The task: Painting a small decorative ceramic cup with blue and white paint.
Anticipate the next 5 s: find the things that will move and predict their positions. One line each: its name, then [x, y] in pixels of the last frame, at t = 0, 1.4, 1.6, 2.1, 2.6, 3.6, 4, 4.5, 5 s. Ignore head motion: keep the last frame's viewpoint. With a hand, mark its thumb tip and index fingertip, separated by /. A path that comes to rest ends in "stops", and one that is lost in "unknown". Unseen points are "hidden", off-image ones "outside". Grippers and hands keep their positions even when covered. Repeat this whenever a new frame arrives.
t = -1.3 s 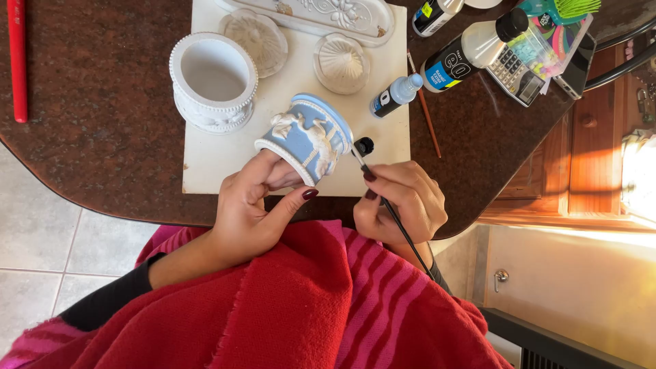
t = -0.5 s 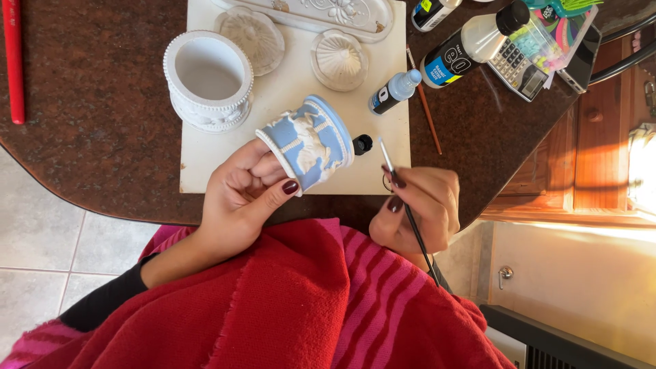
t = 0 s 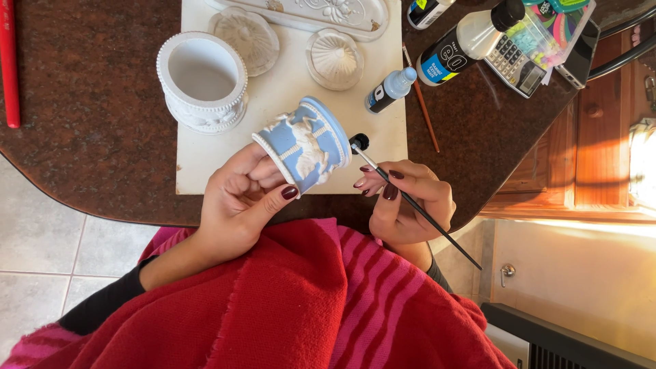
thin black-handled paintbrush: [415, 206] [415, 207] [419, 212] [456, 198] [436, 192] [400, 220] [397, 213] [405, 217] [405, 225]
left hand: [290, 191]/[290, 135] [286, 189]/[292, 135] [285, 189]/[290, 137] [297, 210]/[301, 156] [297, 211]/[306, 160] [299, 206]/[306, 175] [300, 205]/[306, 176] [300, 202]/[304, 168] [297, 202]/[297, 146]
right hand: [394, 182]/[404, 174] [391, 185]/[403, 182] [395, 186]/[403, 186] [420, 171]/[436, 174] [393, 161]/[407, 166] [371, 170]/[376, 186] [370, 170]/[375, 183] [379, 179]/[383, 188] [380, 187]/[383, 196]

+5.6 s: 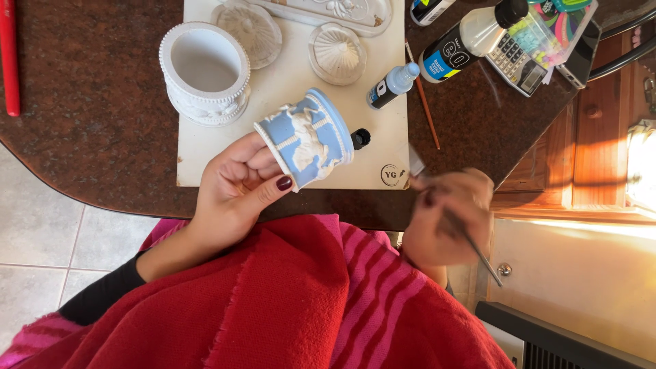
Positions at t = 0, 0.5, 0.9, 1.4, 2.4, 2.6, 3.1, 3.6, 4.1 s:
blue and white embossed ceramic cup: [305, 139] [324, 135] [311, 128] [300, 134] stops
thin black-handled paintbrush: [457, 222] [377, 171] [426, 121] [494, 51] [458, 100] [439, 144] [424, 148] [429, 146] [433, 148]
left hand: [285, 181]/[292, 129] [299, 178]/[312, 133] [299, 188]/[299, 126] [294, 190]/[293, 138] [292, 184]/[290, 133] [293, 186]/[286, 132] [299, 189]/[295, 141] stops
right hand: [429, 189]/[441, 192] [312, 185]/[382, 140] [337, 186]/[401, 114] [460, 51]/[447, 56] [446, 93]/[441, 83] [402, 130]/[401, 123] [387, 137]/[381, 130] [391, 136]/[385, 129] [394, 139]/[388, 132]

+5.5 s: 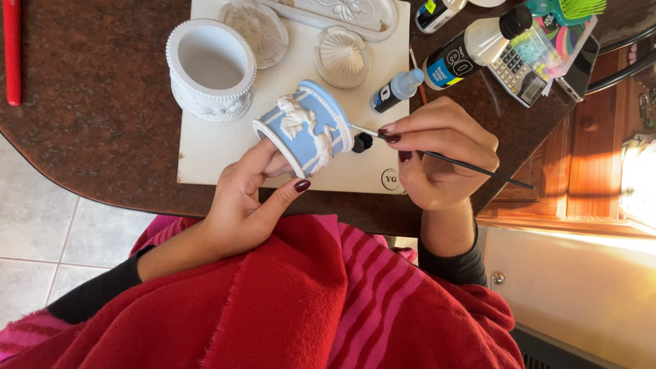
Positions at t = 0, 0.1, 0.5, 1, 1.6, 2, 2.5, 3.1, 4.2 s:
thin black-handled paintbrush: [440, 156] [447, 160] [451, 156] [442, 144] [449, 148] [443, 149] [455, 158] [445, 181] [388, 206]
left hand: [299, 183]/[300, 130] [299, 184]/[298, 129] [300, 185]/[299, 132] [306, 190]/[306, 141] [303, 189]/[305, 141] [303, 189]/[306, 140] [302, 187]/[300, 139] [304, 190]/[302, 142] [308, 196]/[303, 157]
right hand: [407, 147]/[400, 140] [408, 148]/[401, 141] [410, 145]/[404, 139] [406, 126]/[414, 120] [408, 131]/[418, 128] [406, 132]/[412, 129] [410, 145]/[419, 140] [417, 163]/[428, 160] [378, 183]/[369, 191]

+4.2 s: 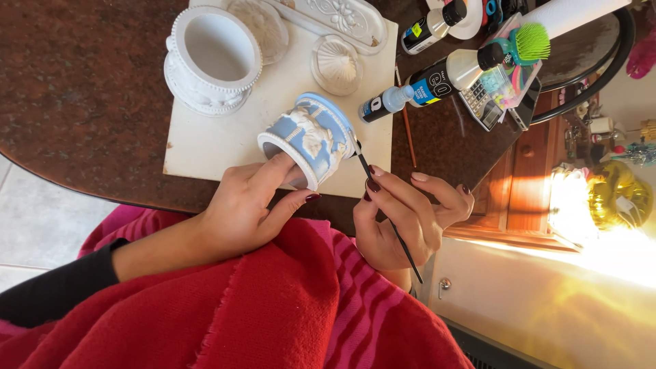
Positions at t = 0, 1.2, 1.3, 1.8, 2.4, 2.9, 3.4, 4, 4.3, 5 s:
thin black-handled paintbrush: [386, 208] [385, 211] [385, 215] [384, 212] [484, 117] [478, 91] [454, 211] [412, 175] [430, 188] [436, 188]
left hand: [306, 195]/[305, 156] [305, 191]/[301, 152] [305, 190]/[303, 150] [304, 188]/[304, 146] [288, 183]/[295, 134] [287, 185]/[297, 136] [294, 186]/[298, 151] [298, 192]/[301, 166] stops
right hand: [376, 186]/[372, 193] [378, 194]/[374, 200] [377, 196]/[373, 202] [379, 193]/[372, 198] [493, 113]/[483, 112] [453, 83]/[445, 87] [439, 181]/[458, 187] [402, 161]/[409, 157] [405, 163]/[409, 161] [404, 164]/[405, 167]

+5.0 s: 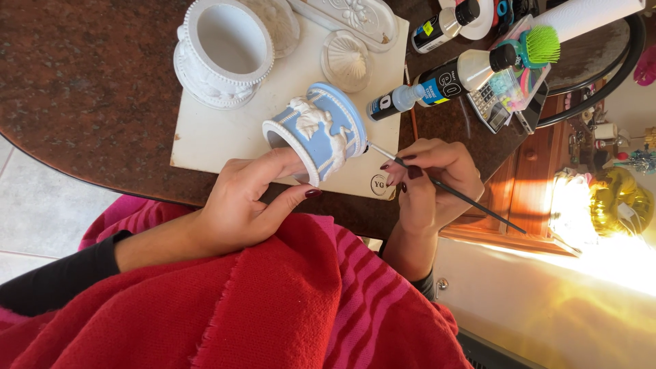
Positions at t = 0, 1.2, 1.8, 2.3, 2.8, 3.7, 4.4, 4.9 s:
blue and white embossed ceramic cup: [316, 133] [316, 135] [314, 133] [315, 133] [312, 132] [308, 128] stops
thin black-handled paintbrush: [445, 187] [413, 216] [415, 212] [426, 205] [445, 165] [478, 97] [402, 210] [400, 209]
left hand: [305, 189]/[311, 164] [306, 191]/[311, 164] [303, 188]/[311, 164] [304, 189]/[311, 163] [302, 187]/[308, 158] [300, 183]/[304, 153] stops
right hand: [413, 161]/[414, 164] [391, 171]/[393, 169] [402, 184]/[401, 176] [407, 178]/[404, 174] [463, 149]/[465, 142] [472, 87]/[460, 89] [380, 176]/[384, 166] [379, 179]/[382, 167]

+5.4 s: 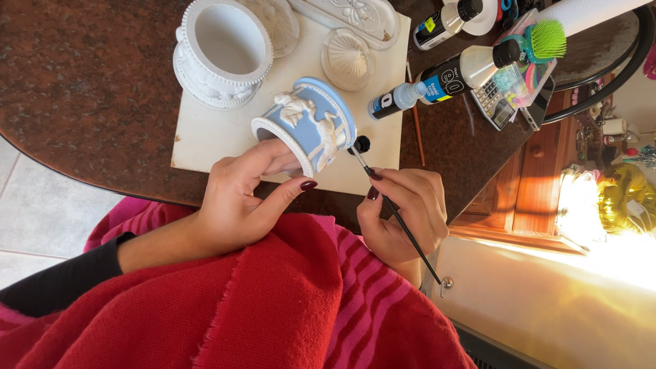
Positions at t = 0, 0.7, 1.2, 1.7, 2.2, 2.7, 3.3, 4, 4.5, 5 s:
blue and white embossed ceramic cup: [305, 126] [314, 129] [317, 131] [319, 133] [320, 135] [320, 136] [320, 139] [318, 141] [314, 138] [309, 139]
thin black-handled paintbrush: [397, 215] [448, 220] [428, 210] [467, 189] [449, 158] [454, 154] [459, 144] [446, 158] [446, 191] [419, 225]
left hand: [300, 181]/[302, 147] [286, 176]/[297, 132] [289, 184]/[301, 137] [290, 184]/[303, 140] [290, 187]/[307, 141] [293, 189]/[308, 143] [291, 192]/[309, 146] [291, 194]/[309, 150] [289, 193]/[305, 146] [294, 191]/[307, 159]
right hand: [377, 188]/[379, 177] [427, 195]/[434, 189] [401, 180]/[413, 182] [438, 168]/[445, 172] [425, 153]/[436, 149] [427, 150]/[439, 146] [431, 145]/[442, 138] [431, 140]/[449, 143] [398, 156]/[413, 165] [396, 188]/[403, 202]

